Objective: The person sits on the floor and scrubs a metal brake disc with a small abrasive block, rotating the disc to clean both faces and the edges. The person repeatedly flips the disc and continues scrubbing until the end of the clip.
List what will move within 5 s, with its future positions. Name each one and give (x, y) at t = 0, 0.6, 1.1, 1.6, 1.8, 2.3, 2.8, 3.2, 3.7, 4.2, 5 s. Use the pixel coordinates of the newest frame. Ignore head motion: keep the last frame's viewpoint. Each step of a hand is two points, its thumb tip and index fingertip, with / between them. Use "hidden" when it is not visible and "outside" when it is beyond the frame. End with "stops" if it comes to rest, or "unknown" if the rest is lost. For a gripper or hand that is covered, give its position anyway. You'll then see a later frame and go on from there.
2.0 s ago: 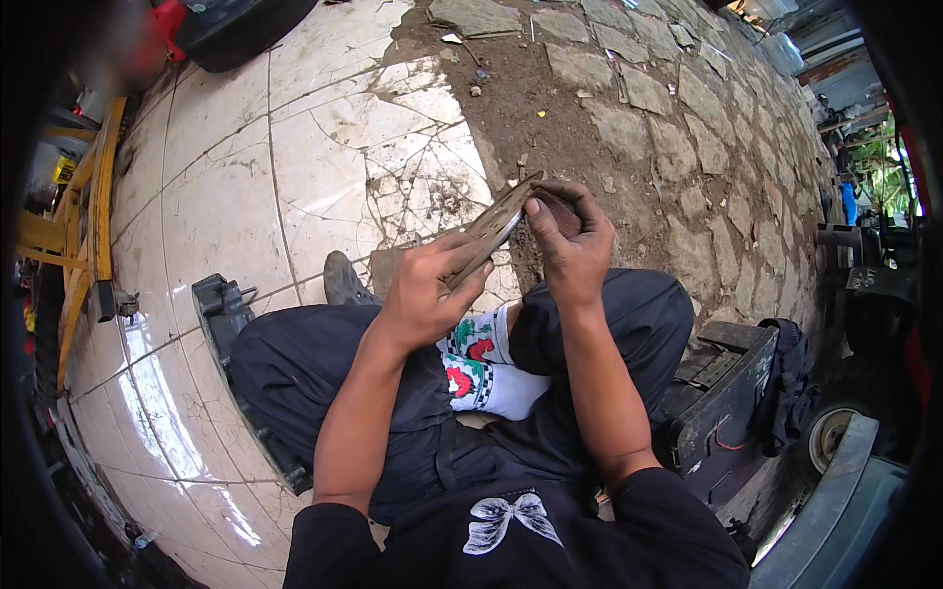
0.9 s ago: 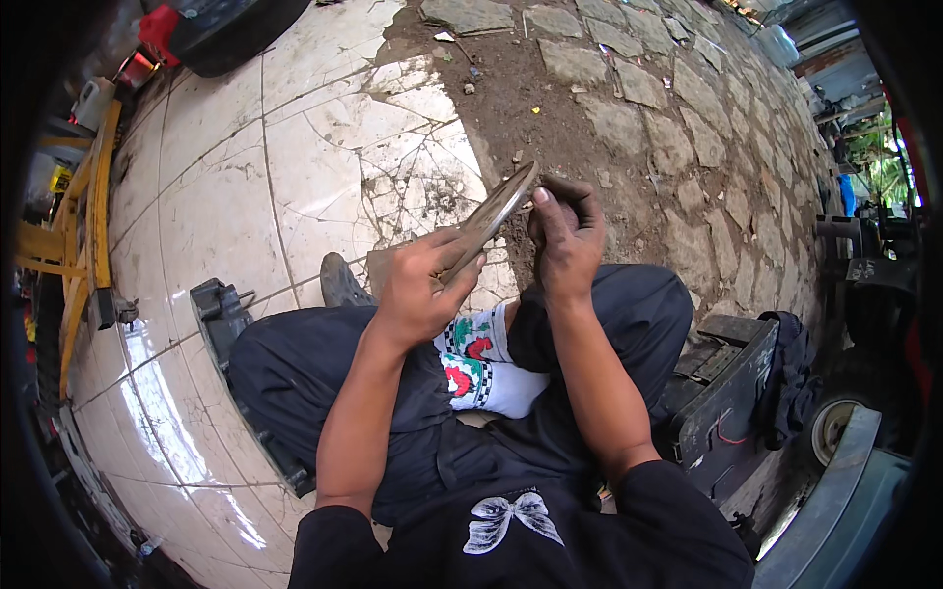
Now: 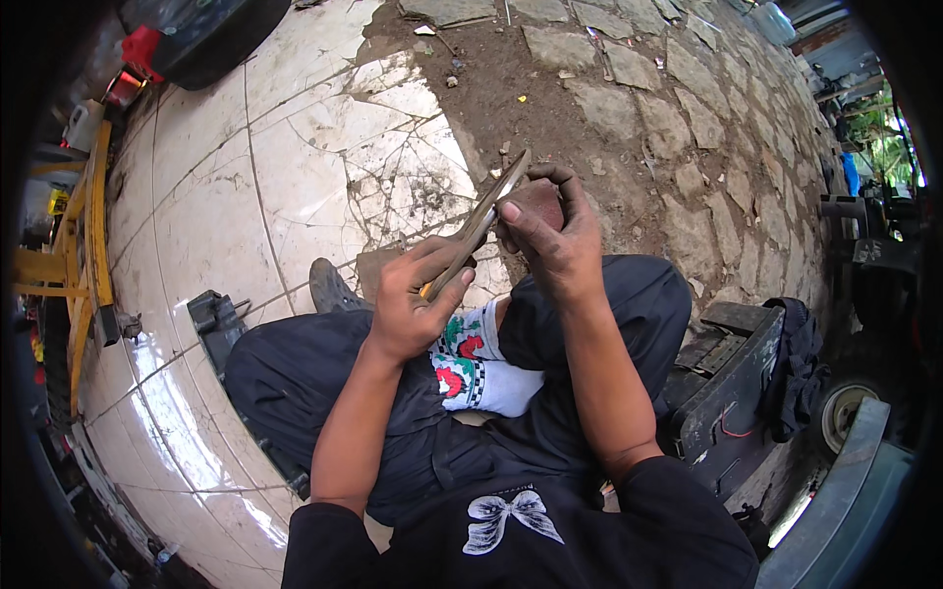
round perforated metal disc: (477, 222) (474, 225) (478, 222) (477, 224) (486, 216) (482, 203) (489, 206) (487, 201) (488, 208) stops
small reddish-brown abrasive block: (536, 205) (533, 190) (529, 199) (521, 205) (554, 174) (507, 227) (520, 228) (536, 194) (547, 189) (563, 170) (539, 215)
left hand: (467, 276)/(470, 248) (468, 274)/(470, 255) (469, 273)/(472, 253) (475, 269)/(477, 249) (483, 266)/(488, 232) (474, 260)/(489, 230) (482, 264)/(495, 229) (481, 259)/(488, 223) (480, 264)/(499, 227) (467, 272)/(471, 231) (471, 259)/(480, 225)
right hand: (507, 203)/(531, 179) (499, 184)/(530, 167) (494, 197)/(527, 174) (491, 206)/(519, 177) (519, 179)/(547, 154) (472, 221)/(505, 188) (481, 222)/(513, 194) (484, 206)/(518, 180) (505, 196)/(534, 172) (519, 169)/(551, 149) (494, 212)/(531, 190)

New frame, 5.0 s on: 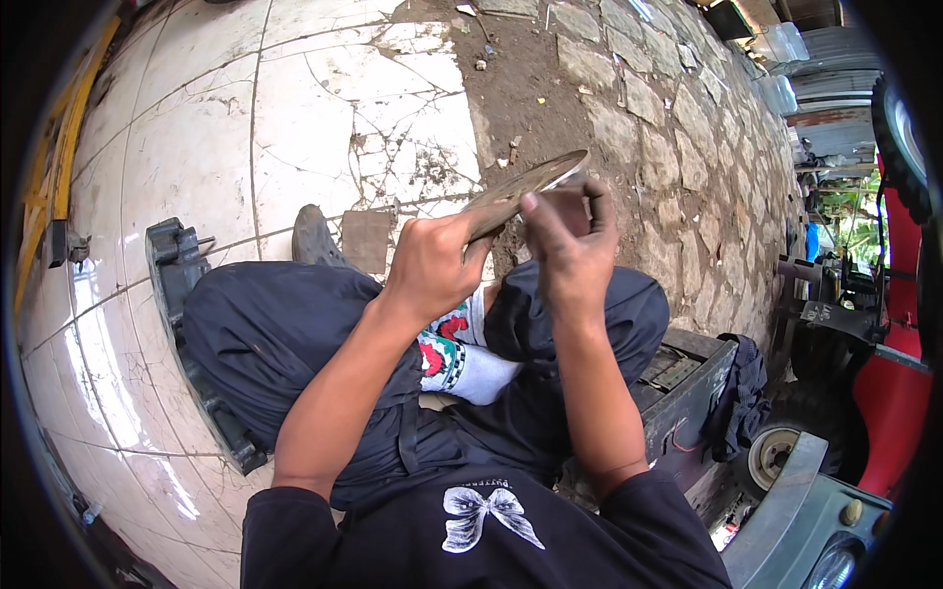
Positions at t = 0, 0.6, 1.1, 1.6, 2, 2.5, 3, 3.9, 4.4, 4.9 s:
round perforated metal disc: (516, 194) (519, 191) (519, 189) (520, 192) (517, 192) (493, 170) (432, 172) (430, 189) (432, 191) (433, 198)
small reddish-brown abrasive block: (567, 209) (593, 193) (589, 193) (585, 199) (608, 189) (598, 219) (565, 193) (548, 191) (547, 201) (540, 204)
left hand: (484, 236)/(502, 205) (484, 231)/(500, 205) (484, 229)/(501, 201) (484, 230)/(498, 205) (483, 230)/(496, 207) (462, 200)/(458, 189) (368, 160)/(375, 162) (407, 210)/(380, 173) (409, 188)/(421, 153) (410, 208)/(424, 164)
right hand: (529, 195)/(561, 185) (550, 182)/(579, 173) (540, 188)/(568, 177) (539, 189)/(569, 178) (563, 177)/(590, 165) (590, 203)/(596, 198) (561, 183)/(565, 177) (541, 182)/(546, 175) (534, 193)/(540, 181) (526, 194)/(534, 180)

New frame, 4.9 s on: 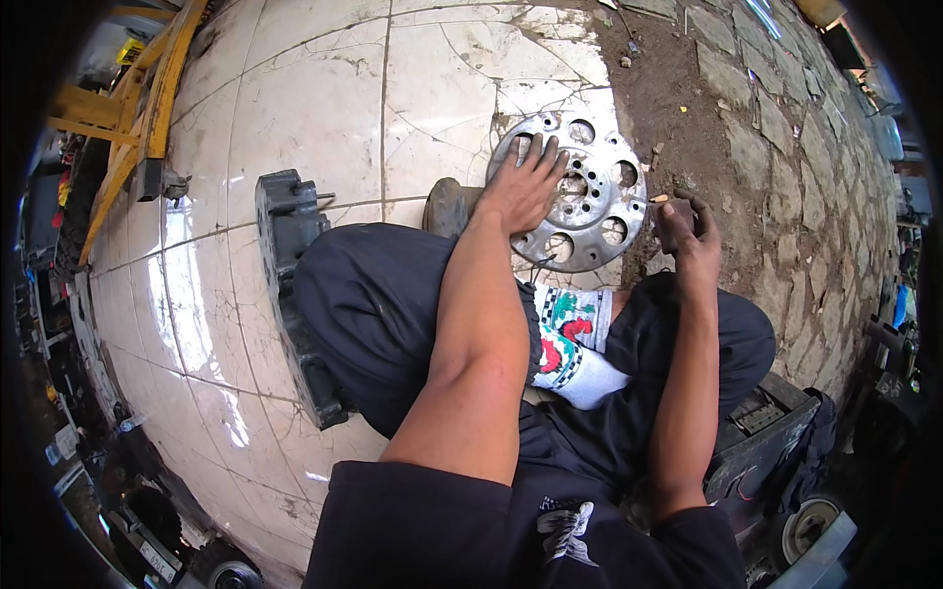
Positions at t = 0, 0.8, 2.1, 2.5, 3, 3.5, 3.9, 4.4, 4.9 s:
round perforated metal disc: (569, 190) (569, 189) (566, 179) (571, 186) (571, 186) (571, 186) (564, 179) (568, 169) (580, 180)
small reddish-brown abrasive block: (678, 218) (626, 173) (599, 190) (585, 194) (581, 192) (569, 185) (607, 175) (616, 174) (619, 170)
left hand: (544, 195)/(564, 154) (552, 177)/(554, 140) (551, 196)/(536, 164) (579, 182)/(577, 171) (570, 193)/(572, 188) (546, 165)/(547, 176) (511, 182)/(479, 156) (503, 166)/(478, 143) (523, 183)/(519, 133)
right hand: (666, 206)/(674, 192) (613, 172)/(624, 158) (585, 192)/(600, 185) (588, 188)/(591, 169) (578, 193)/(583, 175) (574, 196)/(582, 180) (599, 175)/(609, 169) (603, 173)/(614, 165) (611, 168)/(620, 155)

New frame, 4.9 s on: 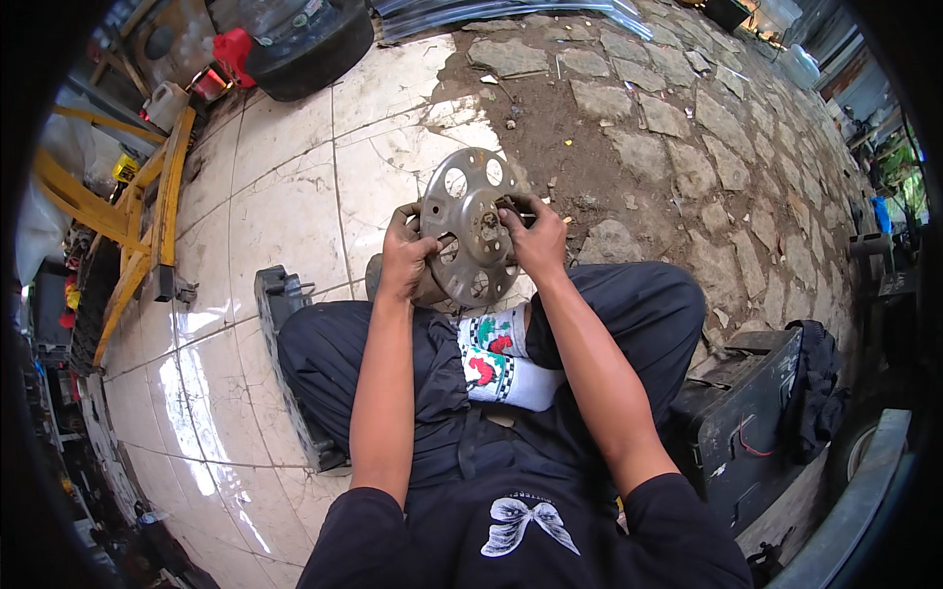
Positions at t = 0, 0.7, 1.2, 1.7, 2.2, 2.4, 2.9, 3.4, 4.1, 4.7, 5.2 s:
round perforated metal disc: (476, 227) (471, 236) stops
small reddish-brown abrasive block: (511, 211) (483, 266) (483, 267) (490, 265) (483, 265) (479, 282) (472, 288) (479, 270) (477, 265) (469, 234) (472, 248)
left hand: (435, 242)/(427, 208) (422, 234)/(442, 221) (428, 239)/(445, 226) (429, 240)/(443, 223) (432, 241)/(443, 224) (432, 244)/(441, 225) (431, 244)/(442, 221) (432, 245)/(443, 225) (437, 248)/(441, 223) (447, 249)/(451, 218) (445, 243)/(446, 213)
right hand: (502, 211)/(510, 199) (471, 269)/(475, 254) (480, 277)/(480, 261) (486, 271)/(485, 257) (478, 269)/(479, 254) (479, 279)/(479, 265) (476, 282)/(475, 270) (476, 271)/(477, 259) (472, 261)/(475, 251) (470, 237)/(471, 226) (473, 249)/(473, 236)

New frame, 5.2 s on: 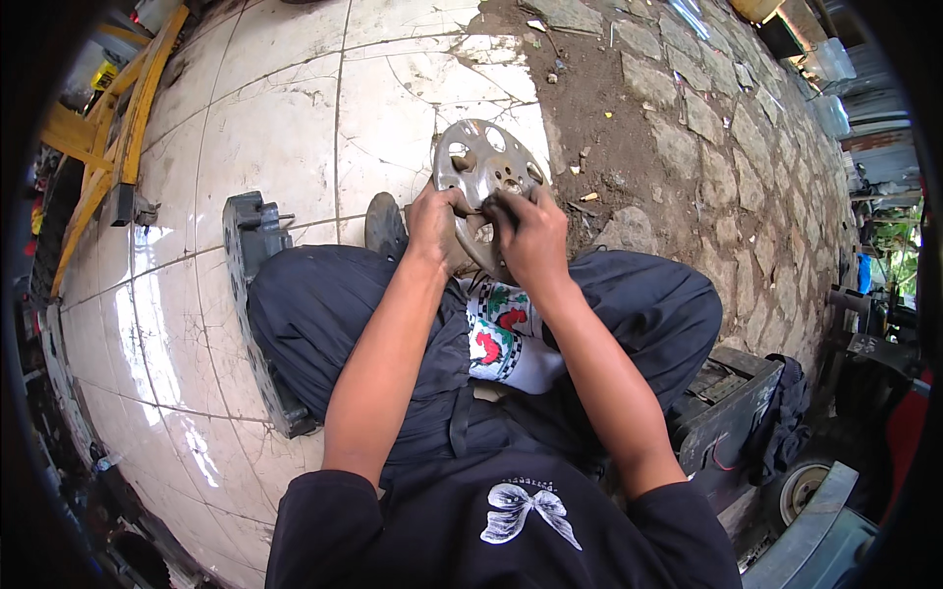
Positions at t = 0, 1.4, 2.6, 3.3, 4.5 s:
small reddish-brown abrasive block: (497, 206) (481, 213) (467, 210) (479, 199) (477, 196)
left hand: (466, 195)/(471, 160) (432, 162)/(469, 162) (437, 161)/(471, 159) stops
right hand: (497, 208)/(500, 194) (481, 207)/(488, 197) (473, 207)/(477, 195) (478, 200)/(484, 188) (474, 199)/(479, 185)

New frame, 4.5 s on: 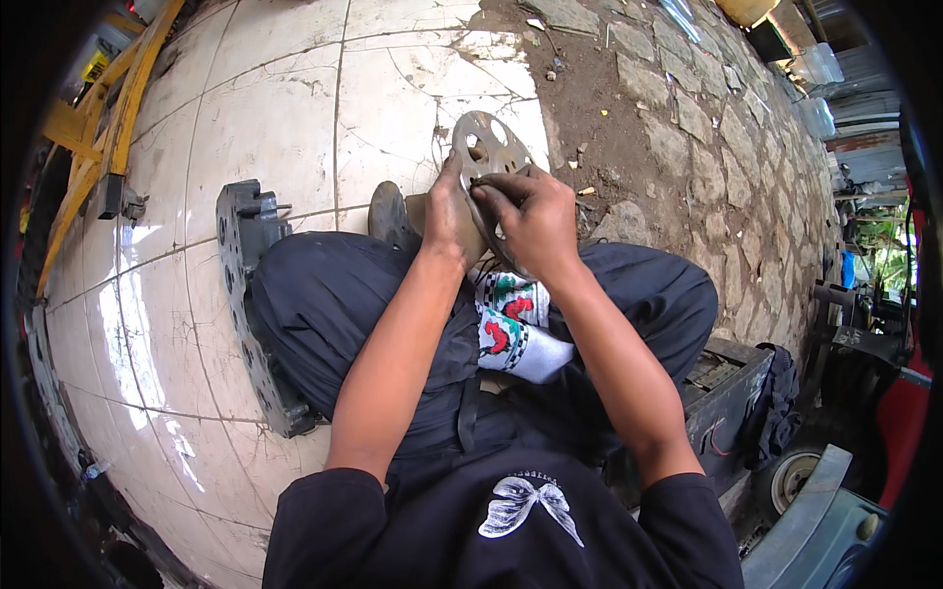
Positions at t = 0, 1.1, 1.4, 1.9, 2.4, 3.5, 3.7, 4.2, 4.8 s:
small reddish-brown abrasive block: (486, 188) (543, 218) (515, 214) (503, 207) (510, 208) (503, 177) (502, 202) (515, 190) (497, 188)
left hand: (449, 149)/(488, 145) (442, 138)/(481, 133) (448, 139)/(471, 166) (449, 145)/(464, 180) (454, 151)/(467, 181) (454, 154)/(475, 173) (455, 154)/(480, 155) (464, 153)/(493, 152) (468, 146)/(501, 140)
right hand: (484, 191)/(488, 178) (535, 214)/(533, 210) (509, 217)/(516, 204) (497, 207)/(502, 196) (504, 209)/(509, 198) (497, 177)/(504, 170) (495, 200)/(501, 193) (502, 190)/(509, 182) (492, 187)/(499, 179)

